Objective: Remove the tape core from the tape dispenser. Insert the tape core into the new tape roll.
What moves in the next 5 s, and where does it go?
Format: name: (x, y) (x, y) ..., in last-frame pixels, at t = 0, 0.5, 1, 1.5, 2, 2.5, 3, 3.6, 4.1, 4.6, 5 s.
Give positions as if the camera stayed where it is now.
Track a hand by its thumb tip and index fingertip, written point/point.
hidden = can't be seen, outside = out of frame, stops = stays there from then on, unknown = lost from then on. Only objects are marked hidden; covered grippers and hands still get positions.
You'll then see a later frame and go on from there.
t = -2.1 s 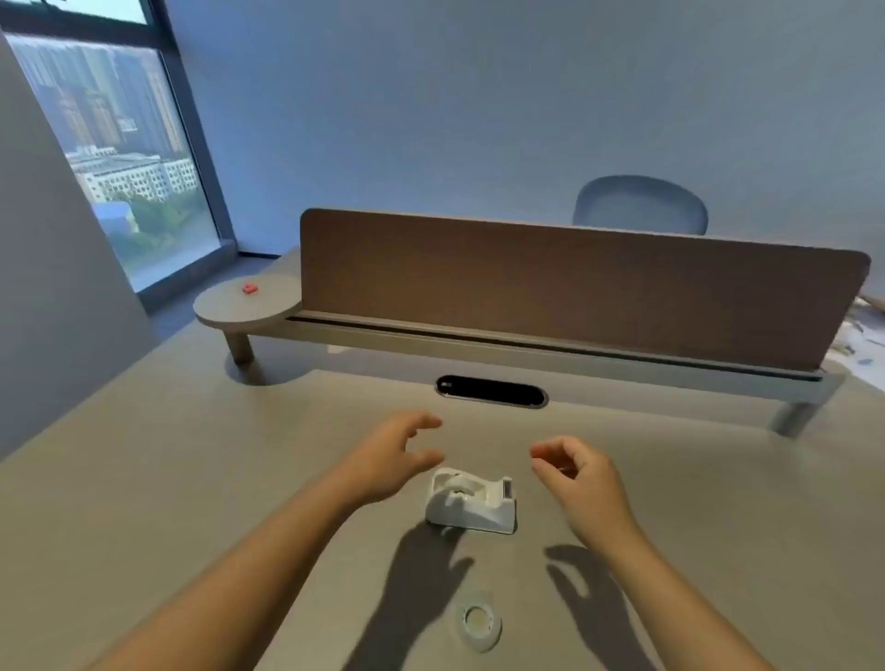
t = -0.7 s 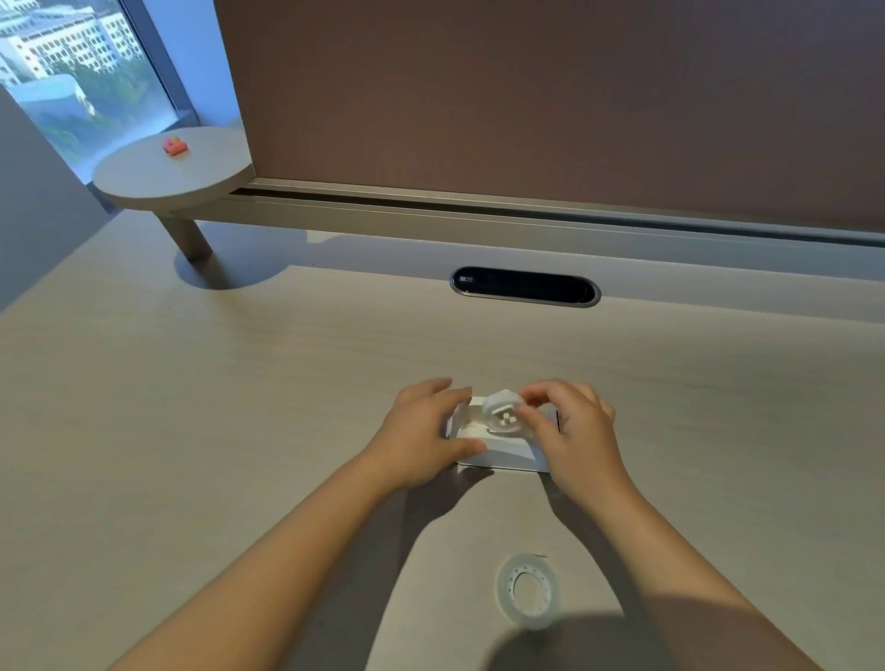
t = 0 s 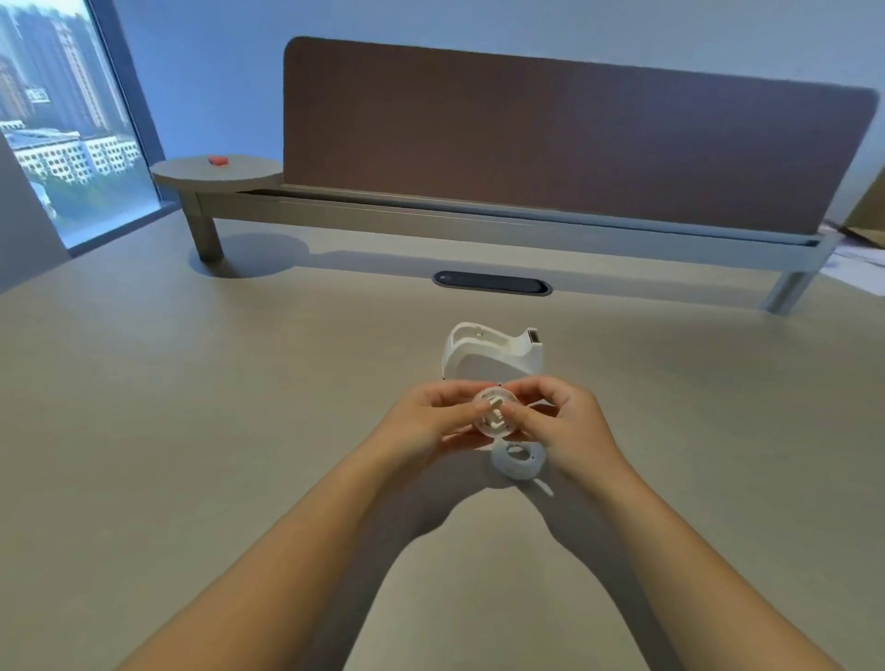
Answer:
small white plastic tape core: (495, 412) (513, 421) (529, 404) (557, 413) (573, 403) (554, 403) (554, 406) stops
white plastic ring: (495, 411) (566, 437) stops
translucent tape roll: (519, 458) (519, 458) (519, 458) (519, 458) (522, 410) (533, 407) (539, 409) (536, 407) (548, 413) stops
left hand: (496, 404)/(514, 392) (508, 407)/(517, 395) (515, 400)/(521, 395) (534, 418)/(528, 382) (535, 405)/(528, 384) (522, 391)/(547, 387) (529, 394)/(564, 401) (528, 383)/(550, 390) (537, 412)/(538, 407) (541, 406)/(540, 407) (540, 399)/(542, 398)
right hand: (492, 396)/(492, 392) (567, 420)/(555, 410) (576, 408)/(577, 405) (550, 405)/(545, 385) (565, 402)/(567, 376) (539, 405)/(541, 380) (541, 407)/(538, 390) (561, 389)/(568, 371) (548, 409)/(561, 409) (545, 404)/(555, 411) (543, 398)/(551, 407)

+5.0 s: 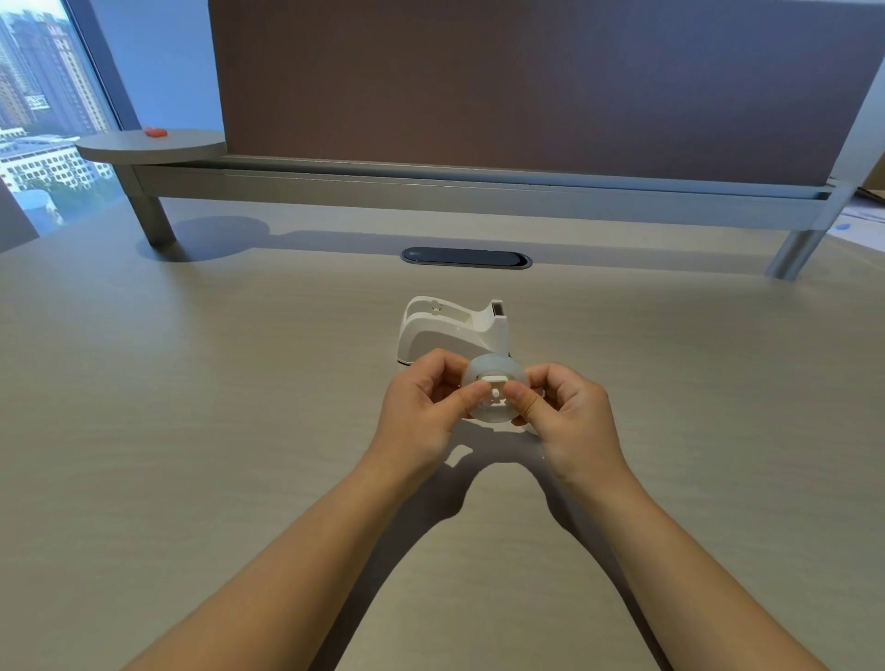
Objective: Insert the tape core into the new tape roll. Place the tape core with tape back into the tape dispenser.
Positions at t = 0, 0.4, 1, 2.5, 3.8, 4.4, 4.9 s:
small white plastic tape core: (495, 392) (492, 387) (481, 407) hidden (443, 315) stops
translucent tape roll: (494, 387) (492, 384) (482, 395) (432, 289) (445, 308) stops
left hand: (492, 378)/(491, 377) (490, 370)/(492, 368) (469, 358)/(490, 376) (437, 286)/(435, 276) (436, 288)/(435, 283) (416, 284)/(427, 296) (422, 290)/(428, 293)
right hand: (496, 376)/(502, 387) (494, 371)/(498, 383) (477, 404)/(473, 379) (464, 324)/(474, 286) (459, 311)/(463, 290) (448, 283)/(447, 294) (487, 295)/(466, 305)

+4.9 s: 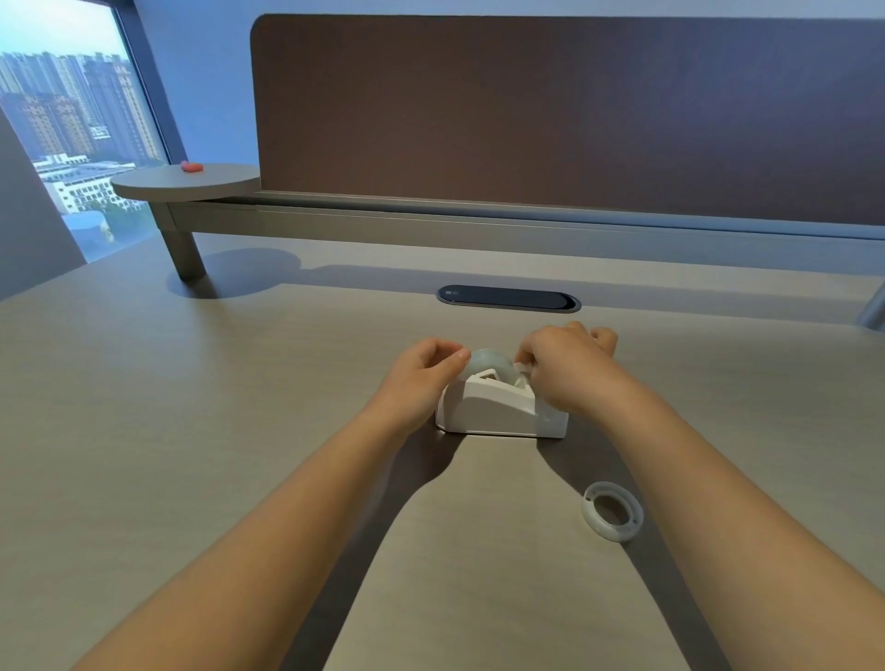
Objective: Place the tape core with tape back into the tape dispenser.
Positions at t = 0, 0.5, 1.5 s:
left hand: (468, 346)/(472, 348) (492, 373)/(471, 349) (491, 382)/(468, 343)
right hand: (541, 352)/(514, 361) (544, 332)/(581, 358) (554, 383)/(568, 384)

